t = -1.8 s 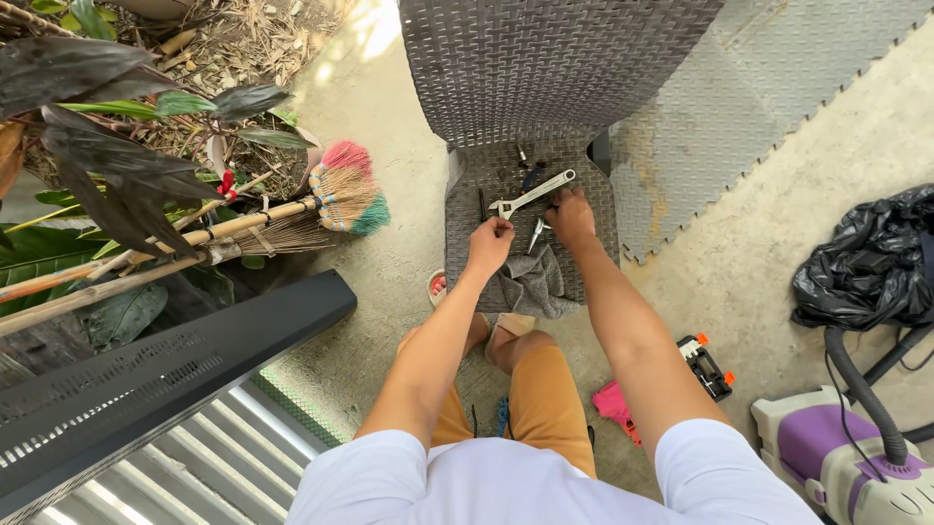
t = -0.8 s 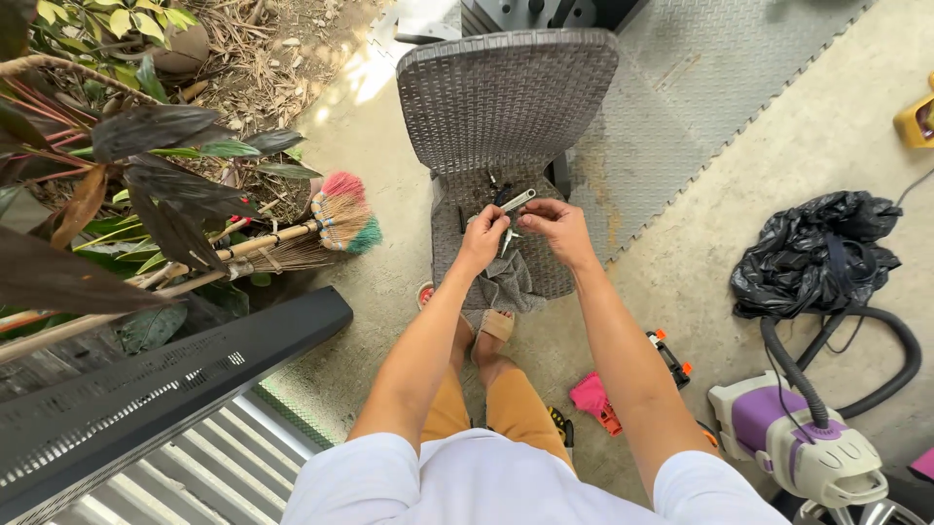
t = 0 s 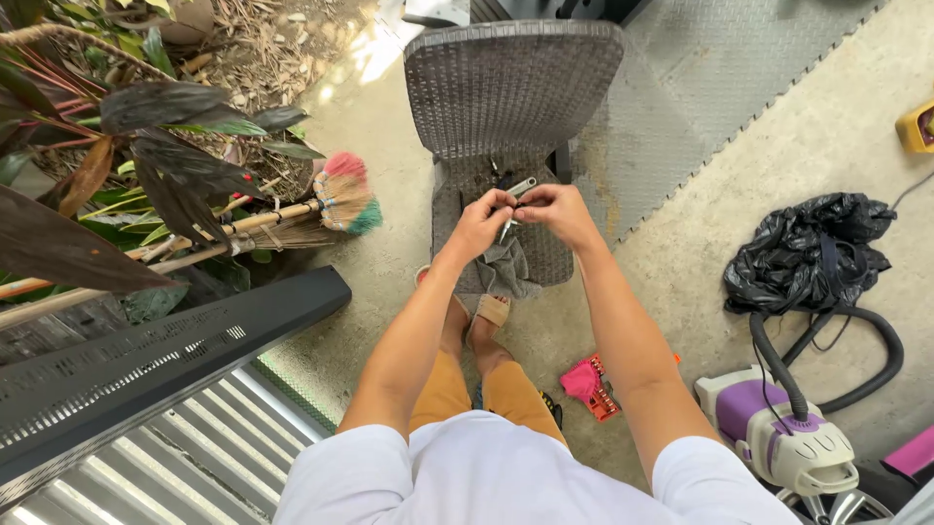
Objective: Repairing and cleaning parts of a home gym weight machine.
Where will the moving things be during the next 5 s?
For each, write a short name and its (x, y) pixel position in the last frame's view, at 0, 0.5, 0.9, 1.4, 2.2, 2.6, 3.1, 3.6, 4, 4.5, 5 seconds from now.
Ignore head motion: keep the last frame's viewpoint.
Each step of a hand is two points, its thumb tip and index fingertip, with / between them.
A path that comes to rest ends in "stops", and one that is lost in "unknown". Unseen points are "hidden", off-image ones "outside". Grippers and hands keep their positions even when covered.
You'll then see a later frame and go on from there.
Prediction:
gray cleaning cloth: (505, 268) (505, 268) (492, 267) (561, 212) (609, 138) (473, 172) (469, 207) (566, 215) (551, 221) (567, 255) (565, 215)
left hand: (511, 209)/(513, 202) (481, 218)/(480, 215) (433, 223)/(437, 223) (497, 155)/(505, 150) (466, 54)/(476, 49) (460, 111)/(480, 75) (507, 104)/(509, 87) (501, 161)/(490, 155) (496, 197)/(489, 184) (459, 220)/(465, 183) (482, 203)/(487, 196)
right hand: (519, 213)/(521, 202) (501, 228)/(498, 212) (485, 254)/(497, 253) (619, 240)/(631, 188) (749, 84)/(690, 60) (544, 248)/(525, 213) (551, 137)/(533, 129) (507, 187)/(477, 182) (505, 154)/(479, 194) (508, 181)/(469, 195) (533, 184)/(504, 166)

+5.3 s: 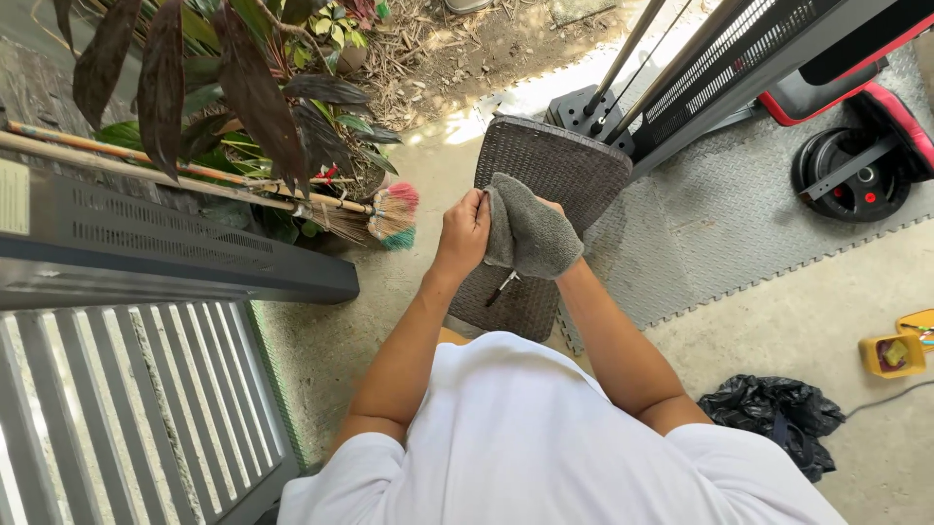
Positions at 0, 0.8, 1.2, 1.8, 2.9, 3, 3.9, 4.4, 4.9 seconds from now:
gray cleaning cloth: (527, 229) (451, 224) (421, 226) (446, 231) (509, 210) (526, 233) (530, 220) (522, 220) (493, 211)
left hand: (487, 198)/(486, 209) (406, 194)/(415, 196) (399, 205)/(406, 204) (421, 202)/(421, 205) (486, 208)/(482, 206) (493, 219)/(486, 214) (478, 186)/(488, 178) (479, 195)/(481, 195) (434, 187)/(455, 170)
right hand: (516, 206)/(505, 191) (444, 187)/(433, 165) (403, 210)/(409, 188) (434, 211)/(437, 198) (483, 208)/(492, 173) (504, 199)/(497, 183) (542, 190)/(516, 178) (531, 189)/(518, 187) (496, 225)/(490, 218)

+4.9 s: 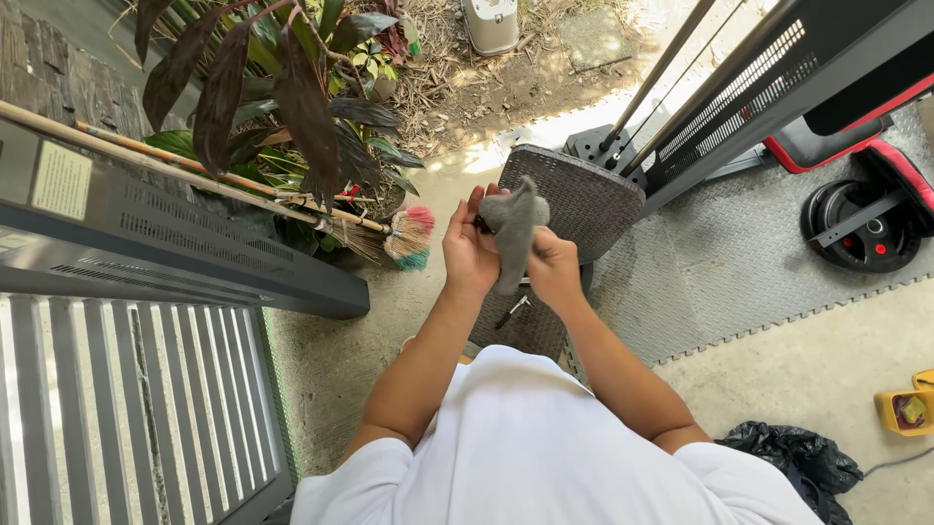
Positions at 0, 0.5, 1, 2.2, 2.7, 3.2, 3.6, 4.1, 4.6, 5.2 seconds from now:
gray cleaning cloth: (514, 229) (554, 213) (504, 252) (511, 226) (477, 238) (459, 247) (460, 200) (495, 182) (498, 168) (501, 175)
small black bolts: (482, 225) (491, 228) hidden (478, 235) hidden hidden hidden (447, 201) (471, 208) (500, 215)
left hand: (460, 203)/(480, 188) (488, 229)/(506, 191) (491, 233)/(510, 232) (502, 236)/(505, 217) (459, 225)/(465, 213) (447, 219)/(452, 207) (452, 208)/(459, 196) (464, 208)/(469, 196) (484, 226)/(486, 216) (516, 225)/(520, 212)
right hand: (516, 242)/(511, 235) (550, 224)/(548, 214) (513, 248)/(513, 227) (523, 228)/(518, 216) (482, 224)/(486, 224) (474, 223)/(474, 216) (472, 209)/(471, 194) (505, 195)/(489, 186) (528, 191)/(517, 194) (534, 201)/(518, 211)

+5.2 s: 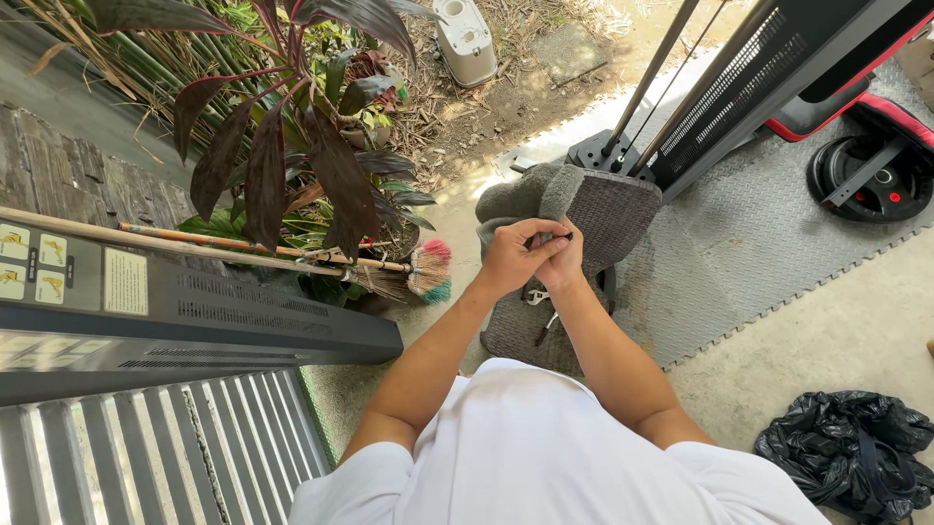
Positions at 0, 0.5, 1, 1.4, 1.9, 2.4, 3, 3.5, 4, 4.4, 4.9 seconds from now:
gray cleaning cloth: (528, 198) (523, 235) (552, 240) (542, 250) (526, 254) (532, 242) (503, 245) (452, 263) (462, 275) (476, 273) (498, 302)
small black bolts: (546, 239) (525, 233) (503, 226) (498, 236) hidden hidden hidden hidden hidden hidden hidden
left hand: (563, 246)/(565, 232) (602, 277)/(601, 267) (512, 230)/(509, 221) (517, 244)/(505, 225) (492, 243)/(502, 233) (512, 243)/(517, 233) (472, 256)/(480, 244) (419, 279)/(428, 279) (424, 278)/(440, 265) (445, 261)/(457, 279) (477, 275)/(479, 289)
right hand: (564, 217)/(551, 229) (557, 216)/(541, 218) (546, 218)/(529, 212) (537, 228)/(525, 223) (532, 229)/(520, 226) (534, 228)/(528, 216) (505, 230)/(494, 225) (446, 279)/(438, 257) (458, 292)/(450, 250) (464, 282)/(463, 249) (511, 264)/(492, 259)

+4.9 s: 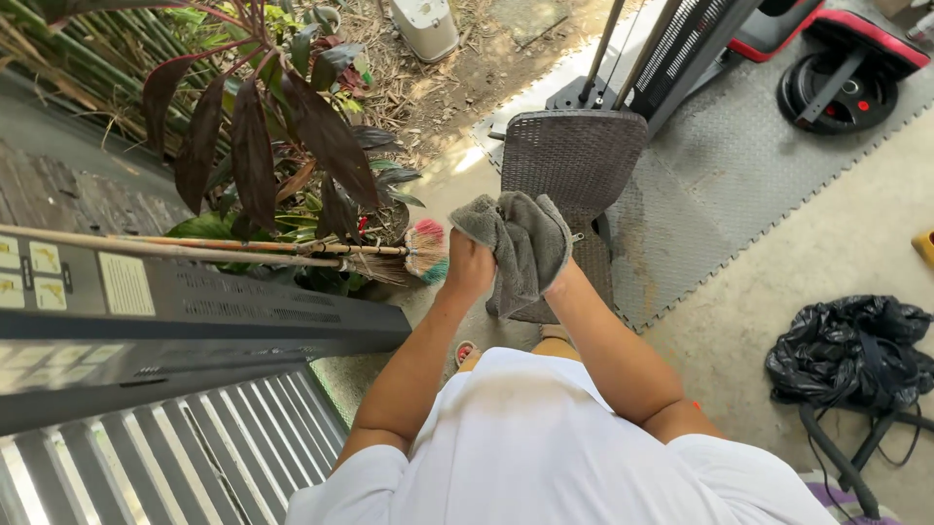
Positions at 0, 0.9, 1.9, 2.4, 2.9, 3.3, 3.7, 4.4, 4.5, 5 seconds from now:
gray cleaning cloth: (518, 245) (531, 229) (534, 192) (552, 180) (594, 251) (573, 283) hidden hidden hidden (581, 269)
tall gray metal weight-stack cover with exercise charts: (146, 318) (146, 318) (146, 318) (146, 318) (146, 318) (146, 318) (146, 318) outside outside (149, 221)
left hand: (489, 227)/(493, 242) (535, 212)/(544, 199) (556, 188)/(570, 183) (567, 179)/(582, 177) (497, 252)/(502, 249) (401, 323)/(402, 318) (262, 386)/(261, 382) (100, 364)/(115, 353) (96, 368)/(117, 359) (205, 315)/(218, 308)
right hand: (525, 204)/(505, 203) (567, 216)/(560, 191) (587, 223)/(595, 208) (620, 187)/(630, 145) (620, 227)/(614, 216) (556, 284)/(558, 262) (410, 302)/(403, 289) (130, 253)/(143, 237) (135, 257)/(148, 240) (295, 232)/(280, 229)

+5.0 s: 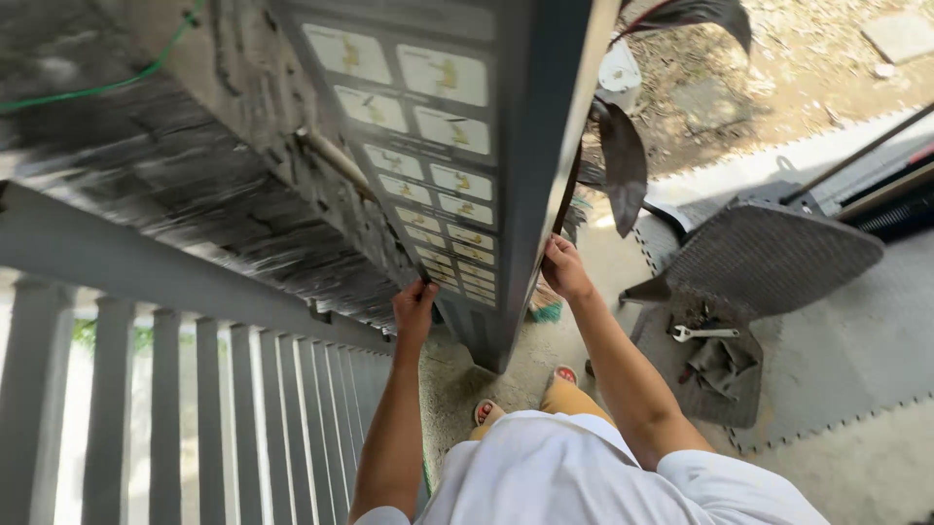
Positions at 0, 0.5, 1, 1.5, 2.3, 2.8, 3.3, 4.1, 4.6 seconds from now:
tall gray metal weight-stack cover with exercise charts: (489, 190) (695, 185) (757, 150) (836, 46) (933, 52) outside outside outside outside
left hand: (433, 282)/(437, 279) (620, 201)/(612, 189) (697, 128)/(695, 122) outside/(757, 7) outside outside outside outside outside/(929, 55)
right hand: (549, 237)/(531, 230) (736, 221)/(728, 208) (872, 164)/(840, 157) (897, 65)/(884, 56) outside outside outside outside (932, 133)/outside

